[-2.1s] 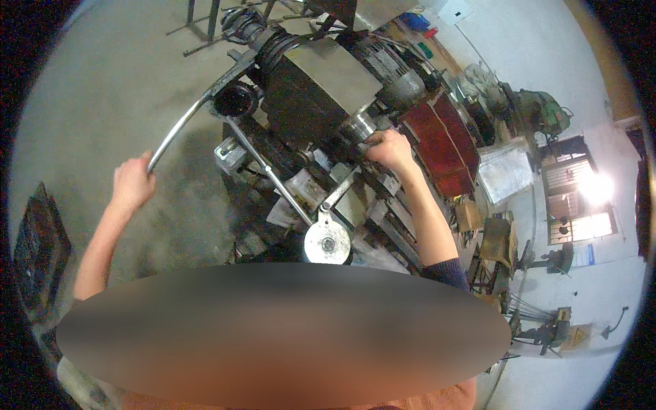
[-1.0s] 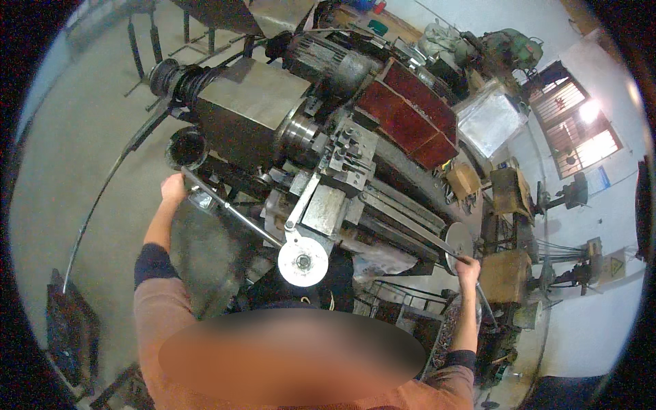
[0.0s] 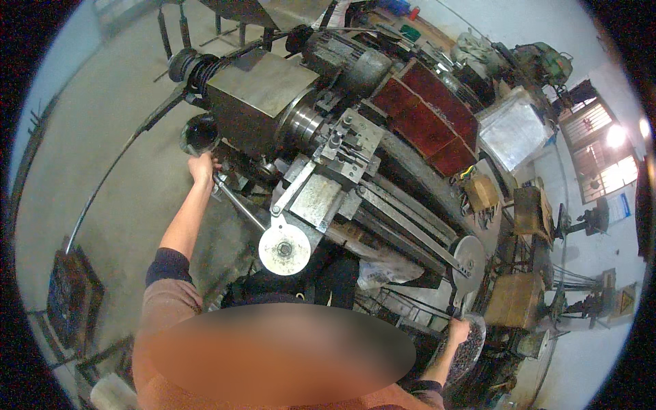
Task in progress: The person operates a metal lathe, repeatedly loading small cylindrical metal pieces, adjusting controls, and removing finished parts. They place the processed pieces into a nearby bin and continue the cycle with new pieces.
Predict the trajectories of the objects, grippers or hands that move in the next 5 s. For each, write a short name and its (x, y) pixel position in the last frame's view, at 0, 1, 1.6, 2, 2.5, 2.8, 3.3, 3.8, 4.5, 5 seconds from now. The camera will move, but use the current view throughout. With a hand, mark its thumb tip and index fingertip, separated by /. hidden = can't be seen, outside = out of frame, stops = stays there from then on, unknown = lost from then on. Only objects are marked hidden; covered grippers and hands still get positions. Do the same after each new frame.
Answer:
long curved steel lever: (111, 169) (111, 169) (111, 169) (111, 169) (111, 169) (111, 169) (111, 169) (129, 169) (152, 155) (142, 153)
straight steel lever with bright disc: (232, 200) (207, 236) (211, 234) (206, 232) stops
steel lever with large grey disc: (458, 326) (465, 322) (460, 320) (478, 311) (490, 317) stops
left hand: (209, 152)/(209, 152) (157, 217)/(161, 218) (157, 212)/(158, 211) (149, 210)/(148, 212) (205, 175)/(199, 173) (220, 177)/(215, 178) (199, 170)/(198, 163) (124, 188)/(117, 195) (157, 171)/(153, 174) (150, 158)/(146, 162)
right hand: (454, 322)/(459, 323) (460, 324)/(465, 328) (454, 322)/(462, 326) (472, 309)/(478, 311) (450, 322)/(463, 318) (440, 326)/(445, 324) (398, 170)/(399, 150) (313, 134)/(317, 129) (449, 124)/(455, 106) (421, 342)/(421, 344)

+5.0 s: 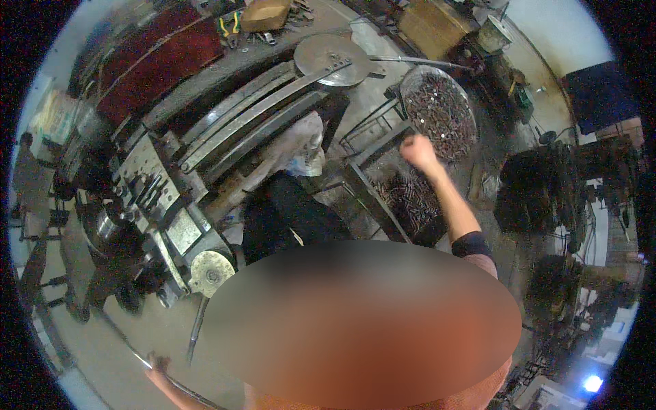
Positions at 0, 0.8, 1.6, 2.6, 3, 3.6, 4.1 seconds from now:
long curved steel lever: (144, 361) (141, 359) (141, 384) (133, 406) (157, 394) (140, 405) (137, 399)
small cylindrical metal piece: hidden hidden (228, 204) (127, 199) (128, 203) hidden hidden
left hand: (150, 351)/(153, 354) (150, 353)/(151, 354) (216, 231)/(212, 218) (138, 362)/(128, 354) (192, 378)/(186, 379) (158, 396)/(158, 395) (169, 299)/(161, 300)
right hand: (403, 146)/(405, 146) (390, 186)/(395, 179) (262, 243)/(236, 206) (130, 197)/(130, 187) (129, 200)/(130, 196) (131, 196)/(131, 189) (158, 153)/(147, 147)

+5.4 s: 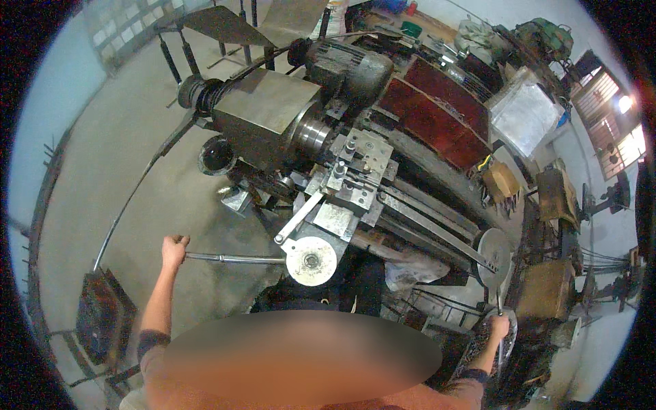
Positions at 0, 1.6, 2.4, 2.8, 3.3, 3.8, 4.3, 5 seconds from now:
long curved steel lever: (131, 195) (131, 195) (131, 195) (131, 195) (131, 195) (131, 195) (148, 202) (175, 183)
straight steel lever with bright disc: (228, 258) (251, 213) (252, 214) (247, 209) stops
steel lever with large grey disc: (500, 326) (494, 327) (515, 313) stops
steel lathe tool carriage: (357, 170) (363, 156) stops
left hand: (187, 236)/(185, 241) (224, 174)/(222, 175) (223, 172)/(225, 175) (212, 181)/(209, 183) (242, 193)/(238, 194) (223, 197)/(222, 191) (149, 213)/(144, 221) (183, 188)/(180, 192)
right hand: (495, 318)/(500, 319) (495, 318)/(495, 323) (508, 305)/(514, 306) (485, 317)/(501, 312) (471, 304)/(478, 299) (420, 186)/(420, 167) (331, 150)/(336, 143) (407, 233)/(400, 198)

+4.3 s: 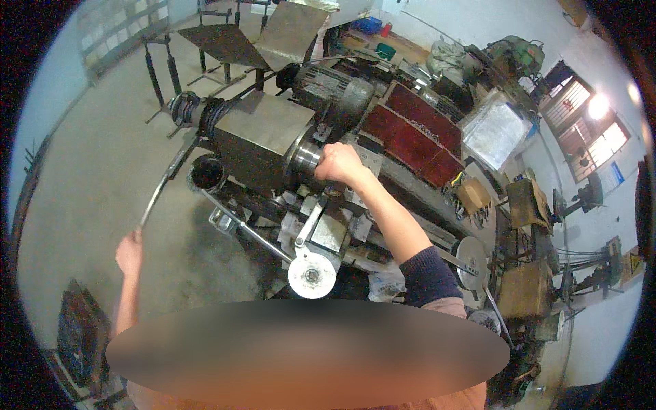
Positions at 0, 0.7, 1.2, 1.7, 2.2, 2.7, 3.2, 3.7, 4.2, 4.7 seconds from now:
long curved steel lever: (146, 217) (170, 198) (170, 198) (161, 184) (153, 182) (162, 232) stops
small cylindrical metal piece: hidden hidden hidden hidden hidden (432, 325) (381, 261) (359, 245) (342, 242) (339, 212)
left hand: (139, 229)/(133, 238) (176, 205)/(172, 209) (173, 206)/(169, 210) (166, 192)/(162, 197) (161, 189)/(159, 193) (219, 196)/(219, 178) (378, 253)/(378, 269) (359, 250)/(345, 254) (334, 248)/(331, 241) (283, 227)/(282, 213)
right hand: (325, 171)/(329, 165) (402, 242)/(392, 213) (447, 154)/(450, 134) (439, 344)/(438, 338) (404, 354)/(407, 355) (426, 333)/(431, 321) (377, 290)/(377, 266) (361, 273)/(360, 256) (355, 275)/(343, 250) (348, 240)/(342, 220)

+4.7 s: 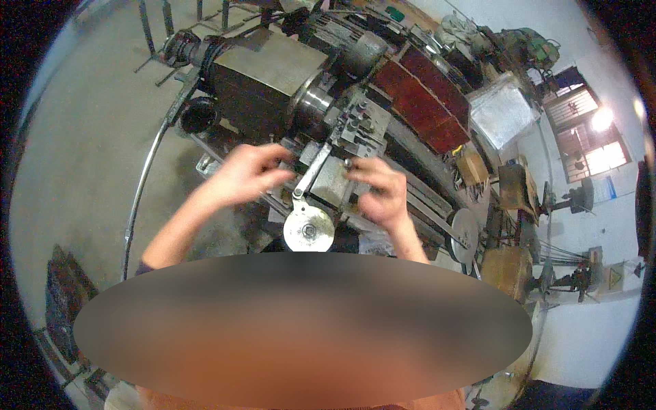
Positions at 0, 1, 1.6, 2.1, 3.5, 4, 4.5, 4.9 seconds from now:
long curved steel lever: (139, 190) (144, 180) (101, 148) (109, 156) stops
straight steel lever with bright disc: (220, 162) (220, 162) (220, 162) (220, 162) (240, 185) (224, 204) (218, 230) (218, 226)
steel lever with large grey disc: (484, 289) (484, 289) (484, 289) (484, 289) (461, 294) (473, 289) (462, 292) (461, 292)
steel lathe tool carriage: (364, 123) (364, 123) (364, 123) (364, 123) (358, 130) (360, 138) stops
left hand: (284, 175)/(283, 160) (143, 212)/(132, 196) (91, 164)/(90, 159) (199, 171)/(199, 162) (206, 139)/(207, 142) (169, 173)/(171, 175) (156, 214)/(158, 214) (158, 209)/(159, 208)
right hand: (355, 196)/(350, 174) (333, 125)/(331, 116) (333, 125)/(331, 117) (439, 218)/(440, 203) (456, 294)/(460, 298) (464, 288)/(467, 291) (455, 299)/(457, 305) (454, 296)/(458, 301)

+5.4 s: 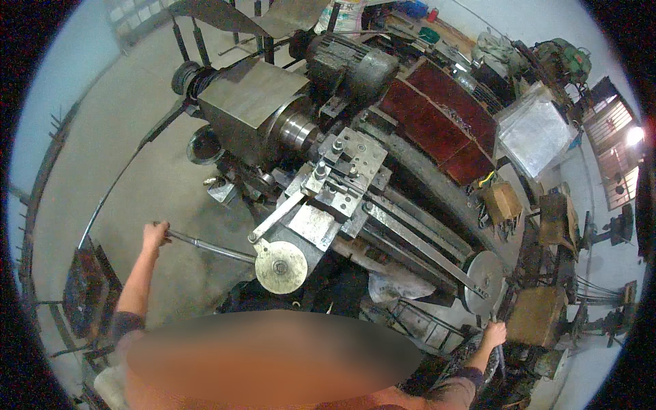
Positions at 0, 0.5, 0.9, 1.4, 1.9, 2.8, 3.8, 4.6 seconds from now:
long curved steel lever: (117, 179) (117, 179) (117, 179) (117, 179) (138, 198) (158, 167) (160, 152) (156, 162)
left hand: (164, 224)/(163, 225) (212, 188)/(208, 182) (226, 188)/(223, 186) (198, 179)/(197, 172) (151, 204)/(141, 209) (165, 178)/(163, 180) (162, 161)/(162, 162) (160, 165)/(158, 163)
right hand: (492, 323)/(497, 326) (464, 339)/(476, 337) (463, 340)/(470, 337) (386, 177)/(385, 157) (320, 144)/(326, 140) (399, 234)/(403, 205) (414, 373)/(420, 370) (395, 364)/(401, 364)

